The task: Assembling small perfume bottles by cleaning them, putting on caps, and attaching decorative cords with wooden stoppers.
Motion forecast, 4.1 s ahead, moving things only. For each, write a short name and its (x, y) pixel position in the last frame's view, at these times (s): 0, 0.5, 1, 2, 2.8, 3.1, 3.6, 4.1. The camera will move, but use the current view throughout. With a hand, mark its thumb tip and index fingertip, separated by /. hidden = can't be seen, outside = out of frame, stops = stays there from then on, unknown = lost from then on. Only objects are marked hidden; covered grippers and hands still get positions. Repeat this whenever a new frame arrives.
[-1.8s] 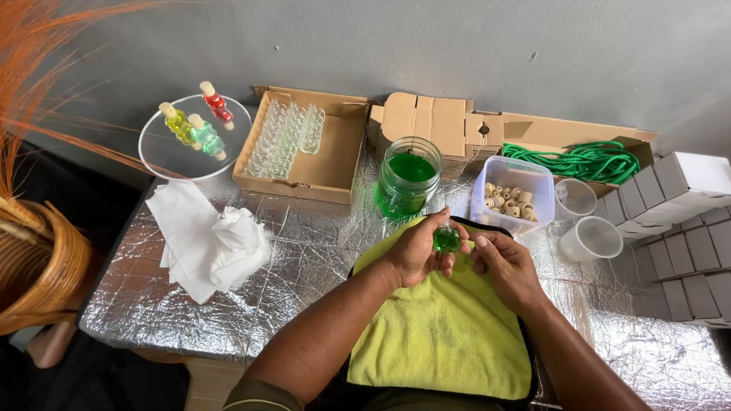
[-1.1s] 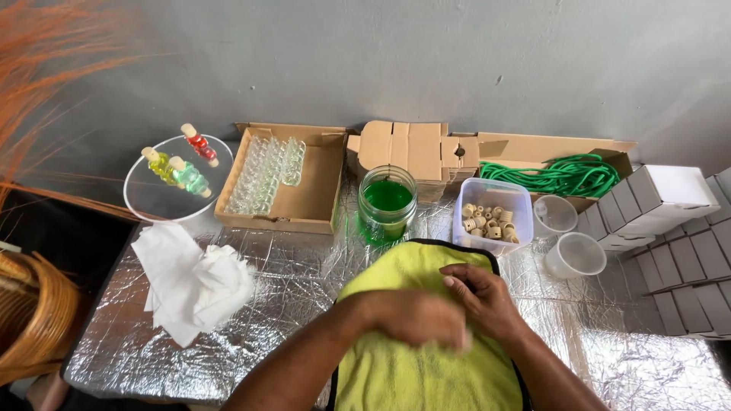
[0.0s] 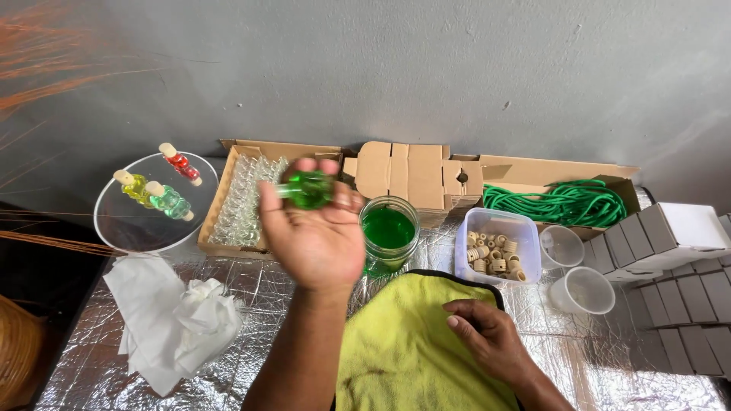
small glass bottle of green perfume: (308, 190) (481, 319) (403, 229) hidden hidden (371, 202) (347, 197) (322, 192)
left hand: (265, 185)/(310, 168) (511, 345)/(490, 341) (407, 210)/(421, 251) (512, 400)/(483, 398) (506, 388)/(491, 379) (346, 186)/(377, 183) (506, 388)/(484, 386) (290, 185)/(323, 169)
right hand: (451, 320)/(444, 308) (460, 316)/(445, 302) (450, 318)/(443, 308) (450, 318)/(442, 306) (447, 319)/(441, 307) (448, 321)/(441, 309) (461, 338)/(438, 310) (447, 320)/(441, 308)

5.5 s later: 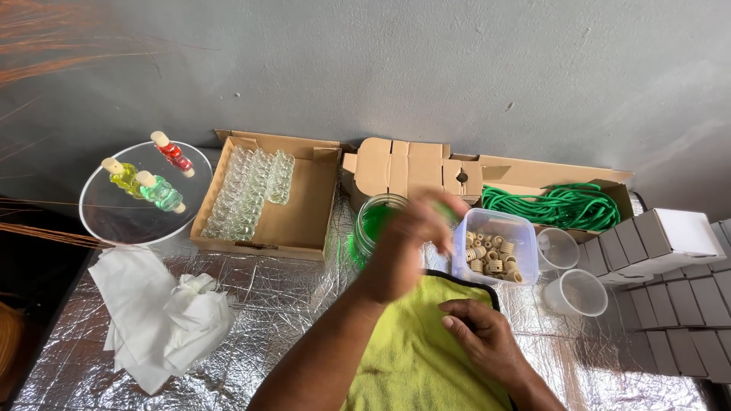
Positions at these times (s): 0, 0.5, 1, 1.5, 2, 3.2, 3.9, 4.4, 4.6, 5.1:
small glass bottle of green perfume: (440, 217) (396, 202) (355, 188) (481, 316) (418, 224) hidden (475, 317) (376, 190) (365, 189) (337, 185)
left hand: (442, 226)/(443, 255) (502, 352)/(503, 352) (324, 178)/(359, 166) (507, 342)/(496, 344) (416, 210)/(445, 221) (484, 276)/(499, 285) (507, 340)/(492, 335) (355, 170)/(384, 170) (500, 369)/(475, 364) (303, 178)/(336, 161)
right hand: (445, 320)/(440, 309) (374, 260)/(374, 256) (447, 320)/(441, 306) (490, 325)/(479, 339) (446, 320)/(440, 308) (446, 319)/(440, 310) (456, 313)/(449, 332) (446, 320)/(440, 307) stops

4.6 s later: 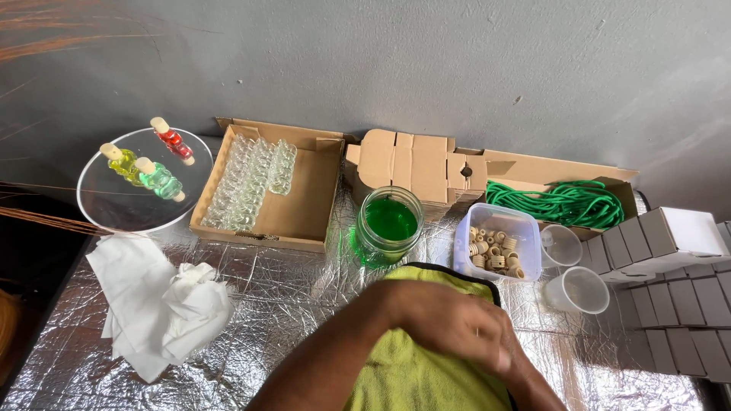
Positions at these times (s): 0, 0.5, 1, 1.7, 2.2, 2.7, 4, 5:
small glass bottle of green perfume: (370, 182) (341, 177) (488, 300) (414, 231) (360, 180) hidden (380, 192) (322, 177)
left hand: (504, 366)/(478, 360) (306, 169)/(341, 153) (512, 316)/(507, 325) (502, 366)/(478, 361) (329, 165)/(365, 157) (493, 251)/(509, 265) (353, 167)/(395, 175) (479, 357)/(496, 360)
right hand: (447, 316)/(440, 306) (448, 315)/(440, 303) (460, 319)/(459, 337) (459, 319)/(453, 308) (448, 316)/(441, 303) (448, 315)/(442, 302) (448, 316)/(441, 303) (452, 329)/(438, 311)

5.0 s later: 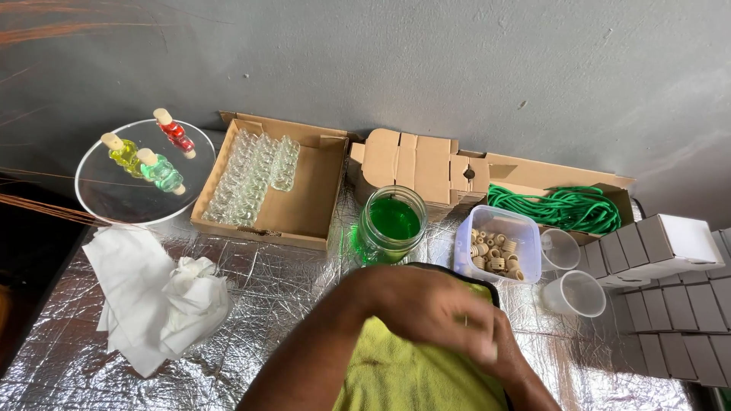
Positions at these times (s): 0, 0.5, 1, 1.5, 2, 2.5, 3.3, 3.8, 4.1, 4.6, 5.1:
small glass bottle of green perfume: (333, 171) (305, 163) (460, 284) (351, 168) (436, 207) hidden hidden (334, 167) (333, 167) (332, 167) (469, 312)
left hand: (486, 354)/(500, 357) (264, 156)/(305, 138) (488, 306)/(481, 311) (322, 152)/(357, 144) (429, 204)/(433, 239) (479, 335)/(487, 344) (480, 300)/(484, 324) (304, 152)/(338, 141) (461, 248)/(467, 272) (300, 150)/(337, 141) (490, 342)/(476, 344)
right hand: (453, 327)/(439, 309) (449, 315)/(442, 303) (449, 316)/(447, 326) (448, 315)/(441, 302) (448, 314)/(443, 302) (463, 328)/(448, 319) (450, 315)/(448, 324) (448, 315)/(441, 302) (448, 315)/(442, 302) (448, 314)/(441, 301) (459, 326)/(449, 320)

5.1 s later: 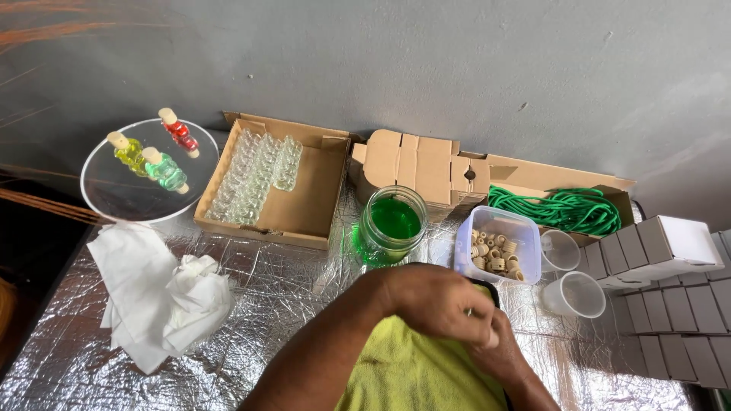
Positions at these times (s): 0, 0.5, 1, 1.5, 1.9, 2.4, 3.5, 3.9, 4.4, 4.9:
small glass bottle of green perfume: (468, 312) (331, 164) (469, 280) (382, 180) (399, 197) (422, 220) (470, 306) (363, 174) (375, 180) (388, 186)
left hand: (490, 341)/(475, 343) (299, 150)/(333, 138) (497, 296)/(496, 302) (372, 160)/(397, 165) (478, 265)/(483, 278) (426, 198)/(448, 221) (495, 331)/(493, 340) (337, 154)/(370, 152) (476, 298)/(477, 309) (377, 163)/(404, 174)
right hand: (459, 326)/(449, 321) (448, 315)/(442, 303) (448, 314)/(441, 313) (447, 314)/(441, 302) (447, 316)/(441, 304) (448, 315)/(443, 303) (451, 313)/(438, 306) (448, 314)/(442, 302) (447, 316)/(444, 322) (448, 315)/(442, 303)

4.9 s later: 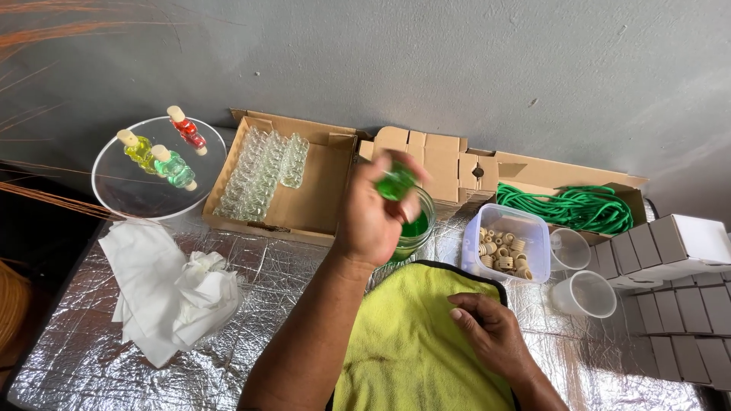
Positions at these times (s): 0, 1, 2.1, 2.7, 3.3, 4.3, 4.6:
small glass bottle of green perfume: (395, 183) hidden hidden (472, 317) (359, 169) (395, 181) (406, 185)
left hand: (384, 160)/(411, 171) (475, 274)/(479, 302) (462, 218)/(480, 234) (493, 346)/(480, 348) (335, 148)/(367, 147) (475, 329)/(478, 342) (392, 163)/(418, 168)
right hand: (454, 313)/(448, 300) (455, 315)/(447, 304) (454, 314)/(449, 301) (461, 323)/(455, 315) (455, 314)/(447, 302) (458, 320)/(452, 318) (453, 314)/(447, 302)

